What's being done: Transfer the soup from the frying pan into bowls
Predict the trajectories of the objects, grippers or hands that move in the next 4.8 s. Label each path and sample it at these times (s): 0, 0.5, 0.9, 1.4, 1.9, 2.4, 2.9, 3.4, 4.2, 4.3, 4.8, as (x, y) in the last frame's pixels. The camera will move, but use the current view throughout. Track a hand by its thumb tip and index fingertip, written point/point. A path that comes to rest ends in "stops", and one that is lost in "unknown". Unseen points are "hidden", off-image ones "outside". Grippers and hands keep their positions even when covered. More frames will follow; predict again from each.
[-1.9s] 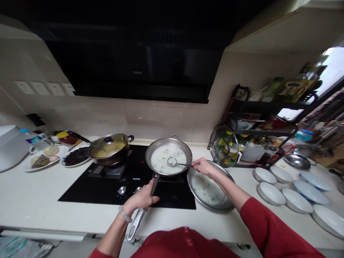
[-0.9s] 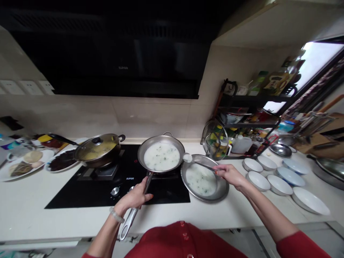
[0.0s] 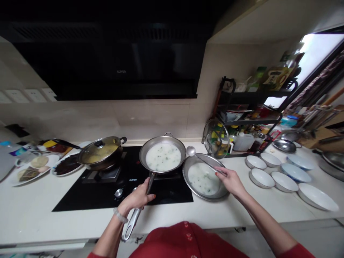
metal ladle: (200, 158) (176, 155) (174, 159) (175, 160) (186, 159) (213, 178) (210, 165) (183, 153) (180, 152) (180, 152) (172, 154)
left hand: (154, 196)/(150, 178) (154, 195)/(150, 178) (154, 196)/(150, 178) (154, 195)/(150, 178) (154, 195)/(150, 177) (156, 192)/(149, 174) (157, 167)/(161, 165) (162, 163)/(165, 162) (167, 164)/(169, 167) (169, 166)/(171, 166) (177, 165)/(179, 169)
right hand: (216, 172)/(212, 168) (190, 163)/(185, 160) (187, 162)/(184, 160) (188, 164)/(187, 162) (205, 167)/(201, 164) (236, 197)/(227, 189) (224, 184)/(222, 181) (194, 171)/(193, 166) (191, 170)/(190, 165) (190, 170)/(190, 165) (177, 173)/(177, 165)

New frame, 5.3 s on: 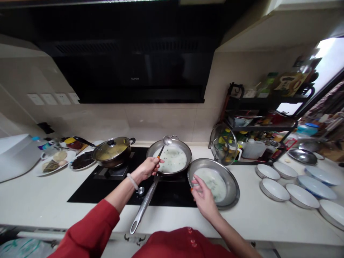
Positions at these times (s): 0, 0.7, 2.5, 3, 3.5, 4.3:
metal ladle: (163, 147) (163, 163) hidden (171, 157) (197, 169) (184, 155)
left hand: (160, 159)/(163, 162) (156, 169)/(156, 169) unknown
right hand: (192, 189)/(192, 176) (222, 202)/(221, 196) (232, 204)/(235, 205) stops

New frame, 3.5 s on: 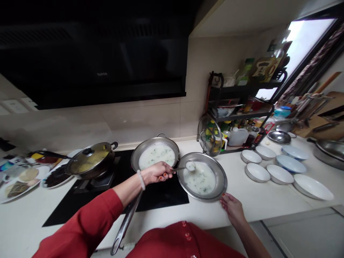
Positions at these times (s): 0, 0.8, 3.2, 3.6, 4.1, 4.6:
metal ladle: (183, 168) (168, 155) hidden (187, 173) (177, 174) (178, 166)
left hand: (172, 173)/(173, 174) (162, 166)/(160, 167) unknown

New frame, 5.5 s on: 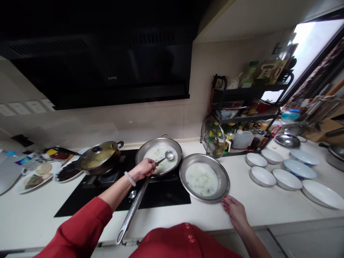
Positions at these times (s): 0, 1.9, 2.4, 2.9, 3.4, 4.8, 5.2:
metal ladle: (164, 159) (183, 164) (192, 175) (194, 170) (193, 170) hidden (156, 165)
left hand: (156, 167)/(157, 167) (171, 170)/(172, 169) (181, 188)/(183, 187) (178, 181)/(184, 175) (176, 180)/(182, 174) unknown

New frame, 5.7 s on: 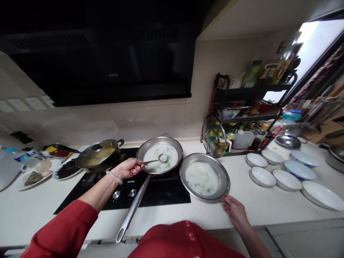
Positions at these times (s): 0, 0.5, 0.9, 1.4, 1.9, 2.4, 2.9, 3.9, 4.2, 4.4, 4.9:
metal ladle: (156, 161) (157, 160) (159, 159) (179, 166) (198, 173) (157, 157) (160, 163) (163, 159) (177, 159) (188, 164) (200, 171)

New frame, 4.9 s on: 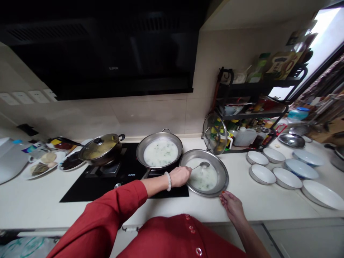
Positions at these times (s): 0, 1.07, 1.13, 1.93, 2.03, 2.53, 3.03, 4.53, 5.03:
metal ladle: (199, 166) (158, 154) (160, 154) (159, 152) (160, 152) (184, 162) (190, 162) (159, 155) (162, 154)
left hand: (185, 178)/(190, 175) (152, 160)/(152, 158) (152, 160)/(152, 158) (148, 157)/(150, 155) (149, 156)/(151, 154) (170, 167)/(172, 165) (174, 173)/(178, 173) (147, 161)/(149, 157) (150, 159)/(151, 155)

